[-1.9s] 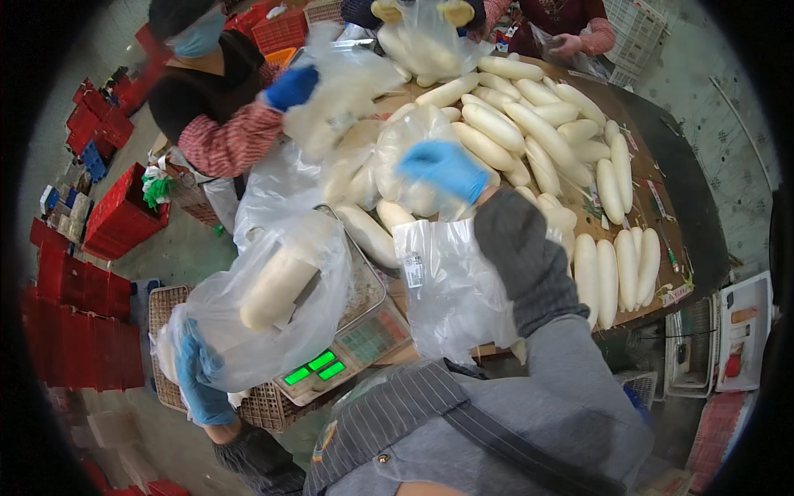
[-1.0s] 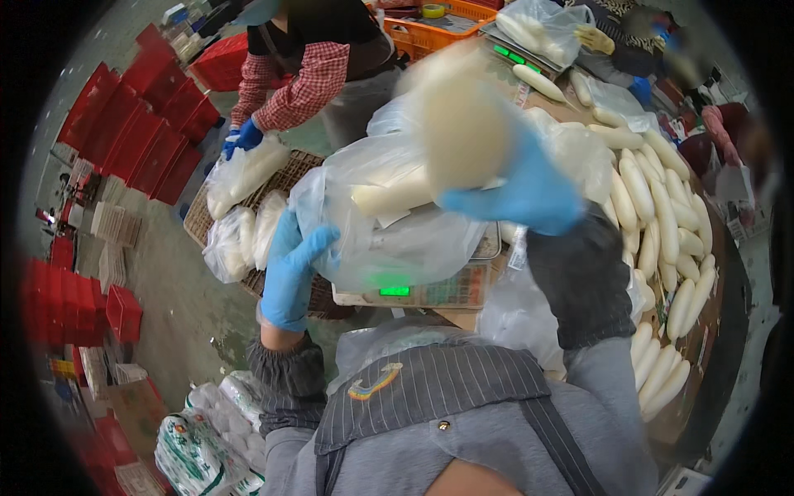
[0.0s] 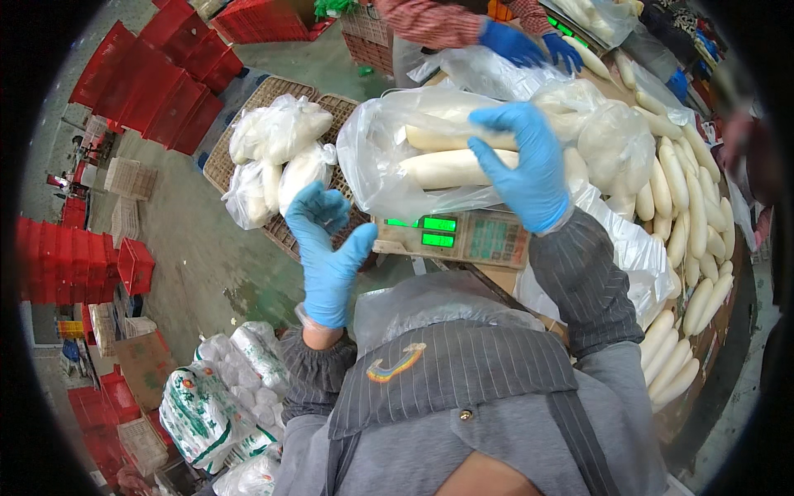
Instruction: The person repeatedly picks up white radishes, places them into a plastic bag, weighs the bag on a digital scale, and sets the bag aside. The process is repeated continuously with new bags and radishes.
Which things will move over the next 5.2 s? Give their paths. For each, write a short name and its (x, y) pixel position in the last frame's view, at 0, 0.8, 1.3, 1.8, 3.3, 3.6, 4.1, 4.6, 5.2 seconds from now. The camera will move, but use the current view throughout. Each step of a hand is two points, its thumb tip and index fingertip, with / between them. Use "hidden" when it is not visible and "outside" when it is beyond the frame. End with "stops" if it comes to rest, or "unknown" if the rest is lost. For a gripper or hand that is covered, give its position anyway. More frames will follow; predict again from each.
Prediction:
translucent plastic bag: (422, 151) (495, 130) (594, 186) (521, 157) (291, 159) (353, 165) stops
translucent plastic bag: (620, 254) (620, 254) (620, 254) (620, 254) (620, 254) (600, 264) (634, 270) (490, 121) (466, 170)
white radish: (453, 136) (485, 124) hidden hidden hidden hidden hidden hidden hidden
white radish: (453, 169) (477, 166) hidden hidden hidden hidden hidden hidden hidden
left hand: (372, 224)/(317, 183) (311, 115)/(346, 84) (500, 142)/(492, 119) (391, 127)/(395, 112) (256, 142)/(259, 136) (338, 88)/(348, 64) (583, 243)/(588, 228) (462, 67)/(469, 48) (388, 109)/(395, 87)
right hand: (476, 148)/(482, 116) (634, 107)/(632, 106) (516, 97)/(476, 40) (543, 213)/(539, 197) (645, 260)/(648, 245) (575, 255)/(585, 254) (597, 271)/(606, 259) (616, 267)/(619, 232) (517, 175)/(507, 170)

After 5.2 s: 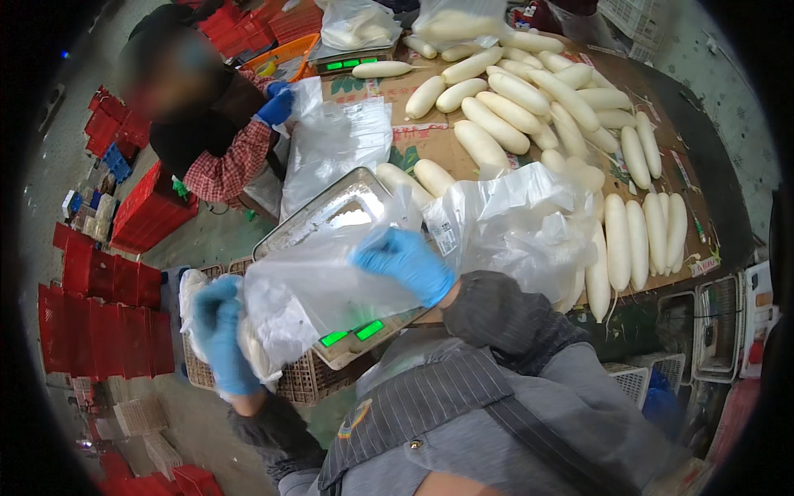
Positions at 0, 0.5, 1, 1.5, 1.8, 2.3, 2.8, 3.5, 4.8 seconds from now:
translucent plastic bag: (325, 283) (356, 285) (292, 262) (318, 244) (310, 232) (331, 247) (307, 242) (324, 246) (268, 298)
white radish: (401, 185) (401, 185) (387, 185) (549, 84) (316, 254) (343, 242) (336, 243) (306, 247) hidden
white radish: (435, 179) (435, 179) (435, 179) (435, 179) (435, 179) (439, 174) (480, 101) (334, 242) hidden
white radish: (481, 146) (481, 146) (481, 146) (481, 146) (481, 146) (481, 146) (481, 146) (481, 146) (316, 253)
left hand: (236, 300)/(230, 279) (312, 278)/(305, 232) (201, 313)/(199, 293) (223, 255)/(237, 238) (206, 266)/(216, 235) (228, 319)/(227, 297) (244, 290)/(240, 262) (216, 308)/(212, 280) (247, 315)/(204, 292)
right hand: (357, 258)/(354, 255) (389, 255)/(388, 257) (400, 197)/(395, 163) (521, 117)/(483, 65) (334, 269)/(315, 243) (434, 185)/(443, 160) (497, 126)/(438, 59) (448, 164)/(437, 164) (349, 262)/(298, 232)

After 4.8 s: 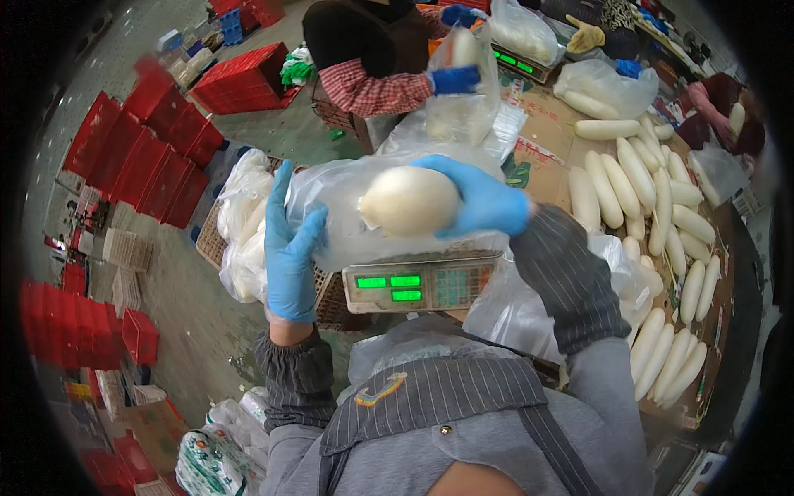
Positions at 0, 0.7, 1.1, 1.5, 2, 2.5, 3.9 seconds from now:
translucent plastic bag: (378, 211) (377, 216) (341, 252) (391, 263) (370, 242) (360, 237) (302, 258)
translucent plastic bag: (521, 304) (521, 304) (521, 304) (521, 304) (521, 304) (521, 304) (529, 288)
left hand: (331, 214)/(296, 169) (314, 249)/(310, 240) (412, 174)/(444, 149) (474, 213)/(467, 185) (391, 166)/(412, 147) (411, 151)/(404, 141) (447, 305)/(470, 295)
right hand: (448, 227)/(422, 173) (532, 176)/(530, 153) (510, 159)/(474, 107) (470, 178)/(444, 136) (540, 183)/(511, 129) (509, 240)/(504, 231) (530, 286)/(537, 280)

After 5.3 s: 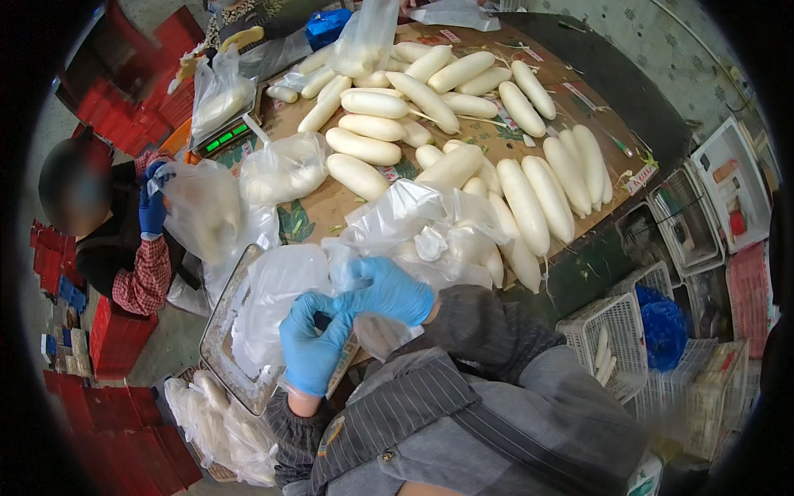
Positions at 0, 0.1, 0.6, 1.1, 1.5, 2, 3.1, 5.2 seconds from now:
translucent plastic bag: (304, 291) (342, 282) (393, 277) (292, 271) (243, 321) (237, 308) (220, 330) (219, 361)
white radish: (449, 170) (449, 170) (449, 170) (449, 170) (437, 186) (466, 63) (235, 316) (198, 383)
white radish: (357, 176) (357, 176) (357, 176) (357, 176) (357, 176) (357, 176) (357, 176) (263, 335)
left hand: (325, 314)/(316, 315) (284, 306)/(278, 310) (331, 297)/(322, 293) (220, 296)/(203, 251) (159, 358)/(164, 338) (174, 356)/(176, 331) (152, 413)/(145, 391) (173, 430)/(172, 414)
right hand: (346, 293)/(350, 283) (389, 269)/(379, 263) (396, 276)/(381, 254) (393, 215)/(370, 186) (466, 193)/(429, 172) (457, 129)/(438, 80) (340, 192)/(329, 191) (239, 245)/(244, 259)

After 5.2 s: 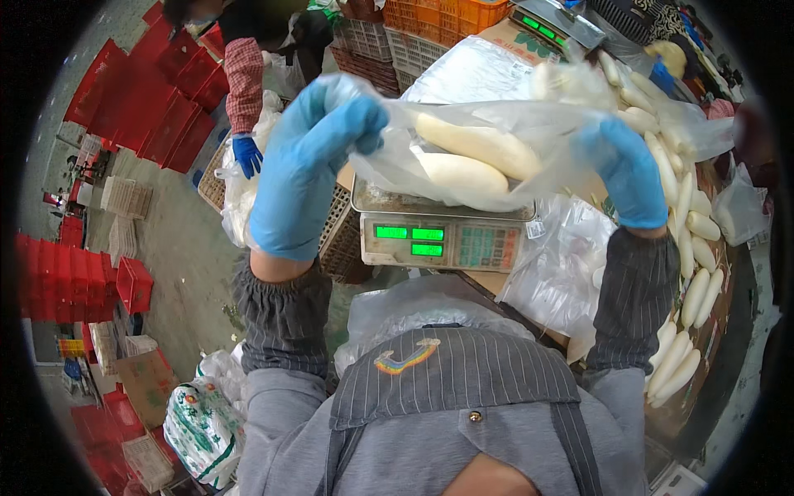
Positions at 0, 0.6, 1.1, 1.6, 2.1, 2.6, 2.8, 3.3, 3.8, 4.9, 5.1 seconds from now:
translucent plastic bag: (471, 151) (517, 155) (522, 171) (516, 177) (460, 154) (452, 169) (455, 169) (343, 117) (268, 181) (364, 166) (364, 166)
translucent plastic bag: (558, 267) (558, 267) (558, 267) (558, 267) (558, 267) (558, 267) (558, 267) (558, 267) (558, 267) (497, 166) (462, 177)
left hand: (353, 123)/(366, 112) (503, 152)/(500, 122) (527, 212)/(532, 169) (538, 229)/(541, 201) (410, 102)/(403, 74) (506, 157)/(527, 138) (466, 124)/(469, 94) (380, 47)/(379, 37) (230, 152)/(230, 147) (478, 149)/(491, 125) (432, 164)/(448, 130)
right hand: (604, 137)/(584, 143) (539, 129)/(534, 96) (552, 144)/(514, 110) (512, 184)/(501, 135) (522, 227)/(516, 222) (534, 161)/(525, 96) (535, 202)/(526, 180) (478, 46)/outside (614, 265)/(614, 249) (561, 237)/(543, 208) (534, 220)/(534, 186)

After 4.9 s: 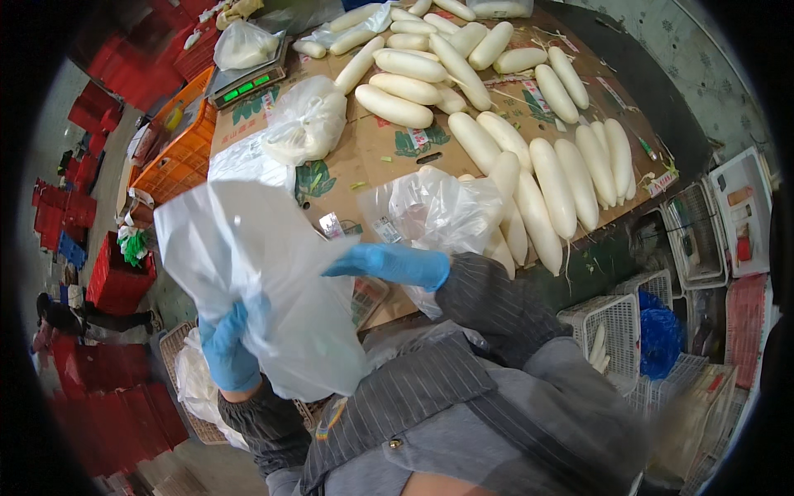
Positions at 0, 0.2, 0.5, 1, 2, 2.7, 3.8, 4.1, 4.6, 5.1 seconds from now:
translucent plastic bag: (261, 283) (257, 313) (294, 271) (359, 254) (356, 251) (362, 202) (230, 295) (224, 309) (231, 291) (234, 302)
white radish: (504, 139) (504, 139) (504, 139) (504, 139) (504, 139) (504, 139) (500, 135) (494, 94) (216, 284) (238, 258)
left hand: (225, 313)/(220, 278) (224, 346)/(214, 307) (204, 296)/(181, 275) (338, 273)/(333, 272) (275, 259)/(270, 269) (395, 234)/(390, 228) (173, 352)/(170, 330) (184, 346)/(179, 321) (173, 347)/(176, 323) (221, 367)/(194, 343)
right hand: (354, 258)/(331, 246) (325, 274)/(306, 245) (349, 226)/(345, 225) (379, 233)/(378, 201) (454, 202)/(458, 193) (411, 239)/(413, 226) (500, 151)/(501, 121) (492, 109)/(491, 79) (243, 291)/(204, 275) (468, 152)/(478, 114)

